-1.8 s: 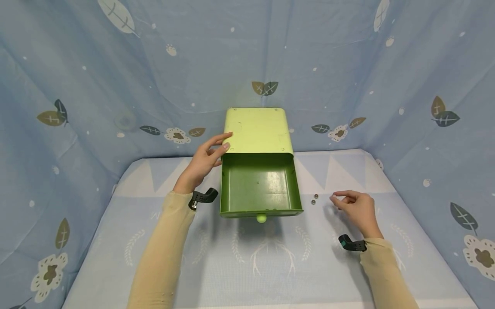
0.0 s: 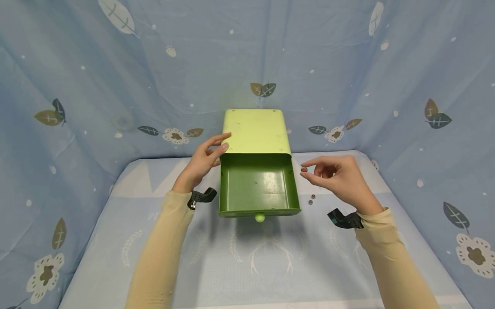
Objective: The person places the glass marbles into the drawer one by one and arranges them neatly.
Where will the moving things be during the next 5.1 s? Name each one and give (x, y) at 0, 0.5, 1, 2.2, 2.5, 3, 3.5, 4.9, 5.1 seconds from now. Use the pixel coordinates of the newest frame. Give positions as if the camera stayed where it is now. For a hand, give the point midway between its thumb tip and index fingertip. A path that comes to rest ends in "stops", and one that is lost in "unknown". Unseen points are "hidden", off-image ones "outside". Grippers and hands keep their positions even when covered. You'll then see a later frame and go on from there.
red glass marble: (304, 170) (292, 168) (277, 166) (247, 172) (241, 177) (238, 184) (239, 187) (234, 208) hidden
right hand: (301, 173) (288, 171) (274, 170) (244, 175) (239, 180) (235, 187) (235, 189) (241, 186) (244, 182)

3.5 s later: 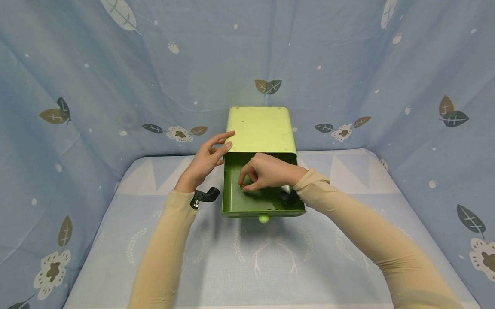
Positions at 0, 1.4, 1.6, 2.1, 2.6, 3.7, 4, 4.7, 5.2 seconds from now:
red glass marble: (242, 187) (237, 208) hidden hidden hidden hidden hidden hidden hidden
right hand: (239, 189) (244, 186) (248, 182) (256, 173) (269, 161) (302, 144) (307, 150) (312, 165) (315, 178)

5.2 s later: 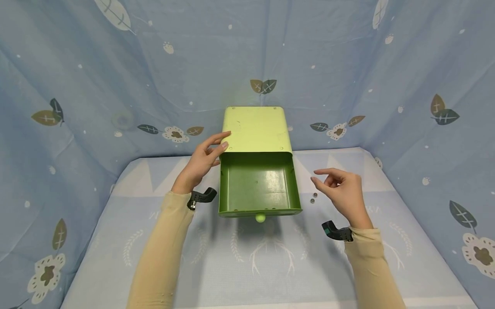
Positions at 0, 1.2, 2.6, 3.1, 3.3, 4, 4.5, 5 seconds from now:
dark green glass marble: (312, 201) (312, 201) (311, 201) (312, 201) (312, 200) (313, 192) (312, 187) (311, 181)
right hand: (311, 177) (312, 195) (311, 201) (311, 201) (311, 201) (312, 194) (311, 189) (310, 183)

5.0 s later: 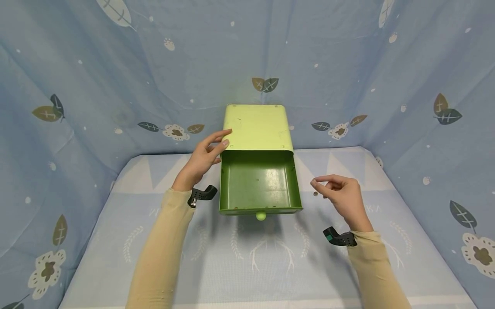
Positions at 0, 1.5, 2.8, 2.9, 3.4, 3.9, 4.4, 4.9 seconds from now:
dark green glass marble: (313, 181) (300, 172) (277, 164) (274, 163) (264, 160) (255, 163) (245, 168) (241, 176)
right hand: (311, 182) (298, 175) (275, 167) (272, 167) (261, 164) (252, 167) (242, 171) (238, 177)

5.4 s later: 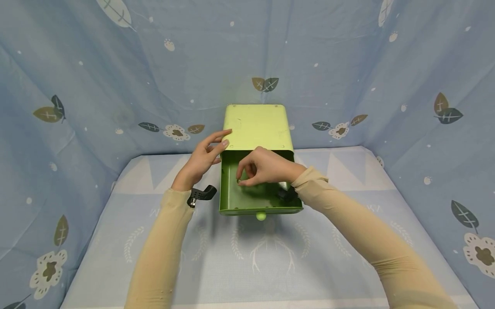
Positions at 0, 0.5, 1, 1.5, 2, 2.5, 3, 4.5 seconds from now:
right hand: (236, 184) (235, 187) (236, 188) (237, 186) (240, 185) (257, 177) (283, 171) (324, 175)

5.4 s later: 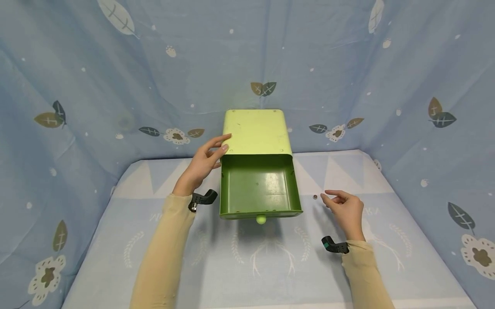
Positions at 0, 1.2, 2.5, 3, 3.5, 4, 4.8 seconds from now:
dark amber glass marble: (315, 197) (315, 197) (313, 197) (314, 197) (314, 196) (314, 188) (312, 175)
right hand: (322, 194) (316, 196) (313, 197) (313, 197) (312, 197) (313, 189) (310, 177)

